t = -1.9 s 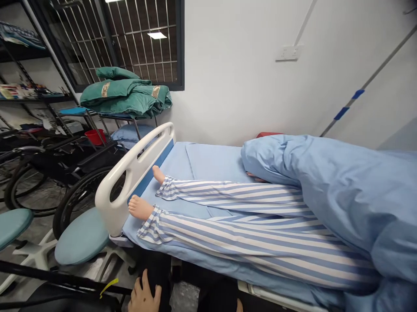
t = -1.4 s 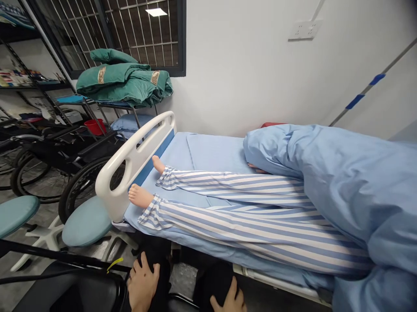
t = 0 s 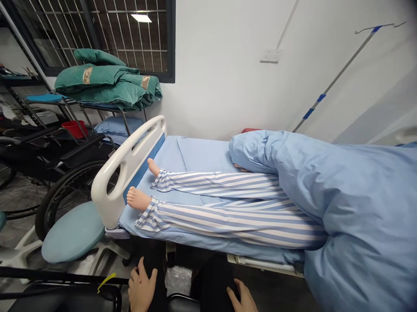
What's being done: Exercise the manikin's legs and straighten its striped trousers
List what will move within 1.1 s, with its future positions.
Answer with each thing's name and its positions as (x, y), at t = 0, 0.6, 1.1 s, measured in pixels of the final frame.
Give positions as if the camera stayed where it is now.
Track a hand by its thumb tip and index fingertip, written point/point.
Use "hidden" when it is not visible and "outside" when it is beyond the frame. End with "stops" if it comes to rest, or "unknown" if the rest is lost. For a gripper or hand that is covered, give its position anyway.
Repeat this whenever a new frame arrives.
left hand: (151, 266)/(141, 258) (177, 192)/(178, 199) (176, 197)/(176, 200)
right hand: (231, 285)/(232, 278) (181, 208)/(183, 216) (176, 193)/(180, 200)

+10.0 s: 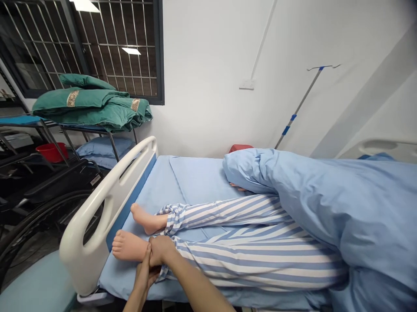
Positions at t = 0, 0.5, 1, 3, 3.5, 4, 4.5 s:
right hand: (150, 260)/(151, 247) (144, 246)/(148, 231) (145, 236)/(151, 216) (148, 239)/(151, 216) (148, 237)/(151, 215) (142, 273)/(142, 243) (144, 270)/(146, 242)

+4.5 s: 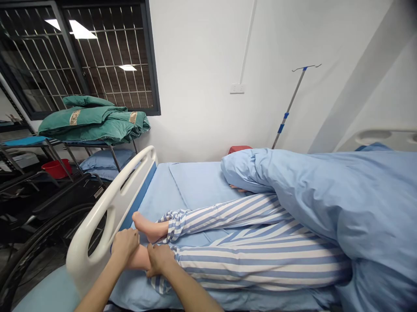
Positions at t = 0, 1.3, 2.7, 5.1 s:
right hand: (148, 278)/(149, 250) (146, 279)/(149, 250) (146, 247)/(148, 223) (147, 247)/(149, 245)

